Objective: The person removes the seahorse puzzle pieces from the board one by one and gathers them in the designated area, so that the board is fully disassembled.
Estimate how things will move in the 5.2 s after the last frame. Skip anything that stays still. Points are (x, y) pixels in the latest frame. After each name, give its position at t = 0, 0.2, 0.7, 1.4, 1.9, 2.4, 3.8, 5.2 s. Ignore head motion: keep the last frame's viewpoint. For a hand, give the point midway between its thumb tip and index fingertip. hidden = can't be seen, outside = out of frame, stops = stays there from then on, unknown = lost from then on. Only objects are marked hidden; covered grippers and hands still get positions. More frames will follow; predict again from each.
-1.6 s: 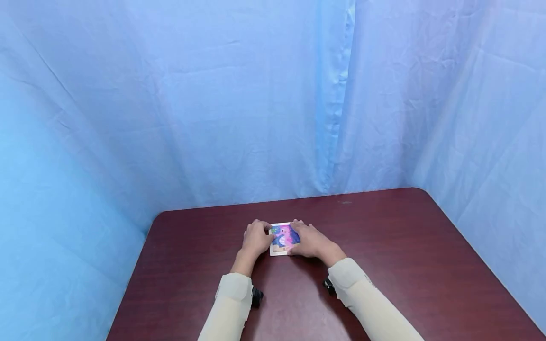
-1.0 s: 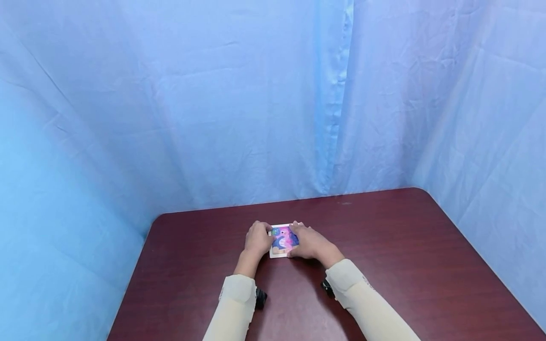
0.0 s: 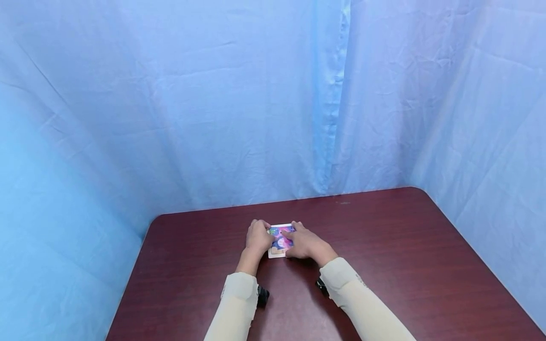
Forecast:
teal and blue puzzle piece: (274, 231) (274, 231) (275, 230) (255, 232) (239, 235) (234, 235) stops
left hand: (277, 232) (277, 230) (277, 228) (257, 229) (242, 233) (234, 235) (230, 235) (277, 231)

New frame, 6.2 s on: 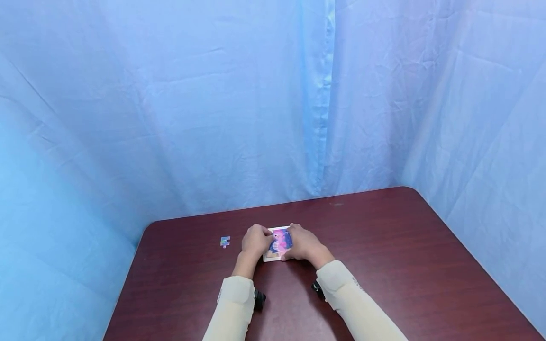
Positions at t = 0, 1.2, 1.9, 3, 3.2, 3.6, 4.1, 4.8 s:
pink puzzle piece: (278, 234) (278, 234) (278, 234) (279, 234) (276, 231) (269, 227) (256, 225) (239, 231)
left hand: (278, 235) (277, 236) (280, 236) (279, 236) (277, 232) (272, 228) (259, 226) (242, 226)

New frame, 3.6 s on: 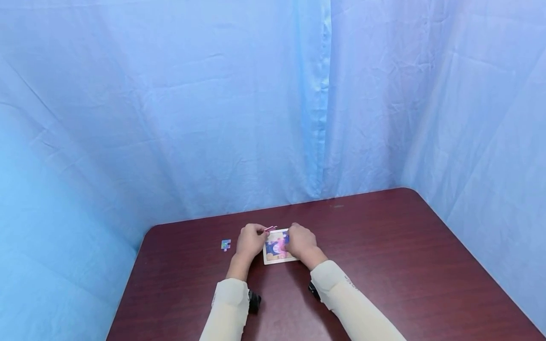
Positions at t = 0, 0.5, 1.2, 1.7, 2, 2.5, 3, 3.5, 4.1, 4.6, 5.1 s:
pink puzzle piece: (270, 229) (257, 227) (239, 234) (236, 239) (235, 239) (236, 241) stops
left hand: (272, 230) (260, 228) (243, 229) (237, 234) (237, 237) (237, 239) (239, 242) (241, 242) (245, 241) (262, 240) (274, 239)

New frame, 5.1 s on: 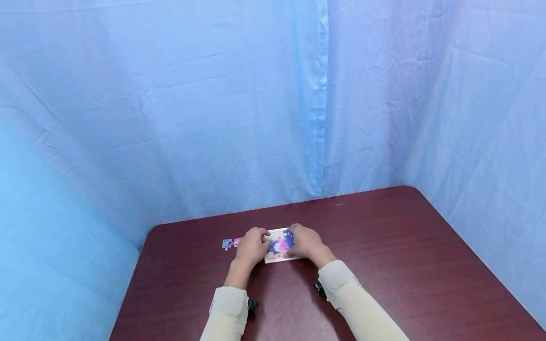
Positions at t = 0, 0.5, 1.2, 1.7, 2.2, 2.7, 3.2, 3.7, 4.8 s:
left hand: (275, 238) (284, 236) (288, 237) (290, 237) (289, 236) (288, 235) (288, 235) (289, 234) (288, 228)

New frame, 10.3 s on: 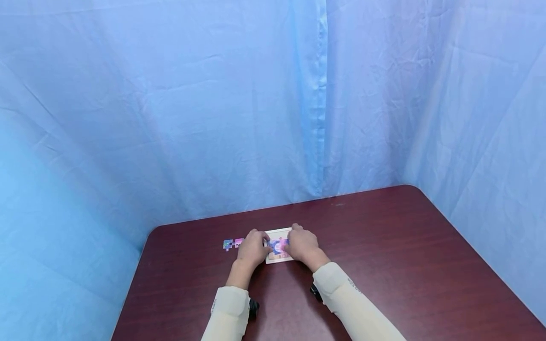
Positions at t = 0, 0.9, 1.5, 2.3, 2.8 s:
dark blue and white puzzle piece: (272, 244) (270, 242) (261, 245) (246, 252) (237, 256)
left hand: (275, 244) (273, 241) (267, 241) (251, 246) (240, 251)

